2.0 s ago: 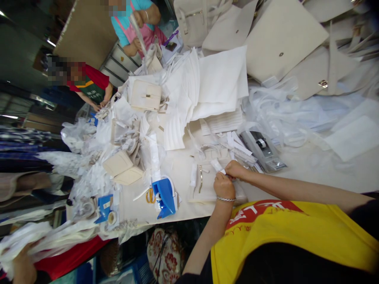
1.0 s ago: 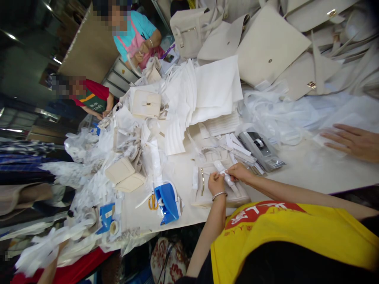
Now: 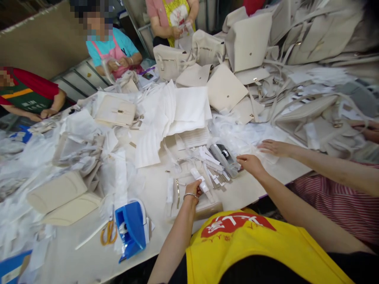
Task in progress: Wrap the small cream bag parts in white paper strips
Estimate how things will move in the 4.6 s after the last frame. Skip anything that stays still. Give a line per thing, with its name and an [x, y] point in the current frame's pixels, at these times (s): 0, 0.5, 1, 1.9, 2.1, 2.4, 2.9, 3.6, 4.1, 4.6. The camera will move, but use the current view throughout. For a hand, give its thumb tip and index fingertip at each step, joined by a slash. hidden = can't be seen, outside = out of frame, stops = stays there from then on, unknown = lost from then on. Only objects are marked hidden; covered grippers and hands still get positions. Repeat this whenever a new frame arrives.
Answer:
right hand: [234, 163]/[232, 162] [237, 164]/[239, 166] [246, 176]/[245, 175] [203, 180]/[206, 180] [202, 179]/[206, 179] [202, 179]/[205, 179] [203, 178]/[205, 177] [206, 179]/[202, 175] [207, 175]/[205, 174] [198, 176]/[202, 179]

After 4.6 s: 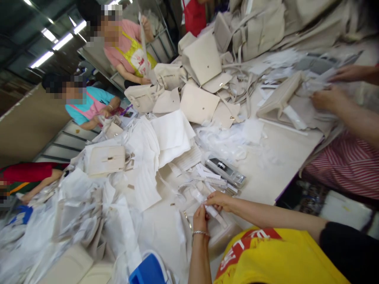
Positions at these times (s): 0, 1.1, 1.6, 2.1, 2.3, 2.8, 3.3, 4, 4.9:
cream handbag with gold hardware: [210, 222] hidden hidden hidden [206, 265] [209, 248] [209, 248] [209, 243] [211, 241]
white paper strip: [206, 204] hidden hidden hidden hidden hidden hidden [210, 222] [209, 207]
white foam sheet: [171, 132] [169, 132] [182, 169] [198, 215] [197, 217] [195, 224] [195, 221] [187, 220] [187, 229]
right hand: [204, 204]/[210, 205] [173, 129]/[176, 128] unknown

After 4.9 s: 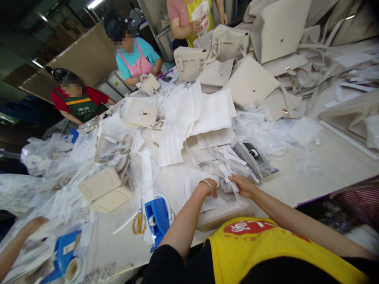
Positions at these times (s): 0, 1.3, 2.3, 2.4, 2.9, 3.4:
cream handbag with gold hardware: [220, 205] [225, 200] [228, 195] stops
white paper strip: [230, 179] [227, 171] [231, 171] [231, 171] [232, 171] [235, 175]
white foam sheet: [200, 189] [209, 185] stops
right hand: [228, 178]/[228, 179] [231, 177]/[227, 172] [236, 178]/[233, 175] [236, 178]/[232, 175] [237, 177]/[232, 173] [248, 183]/[249, 183]

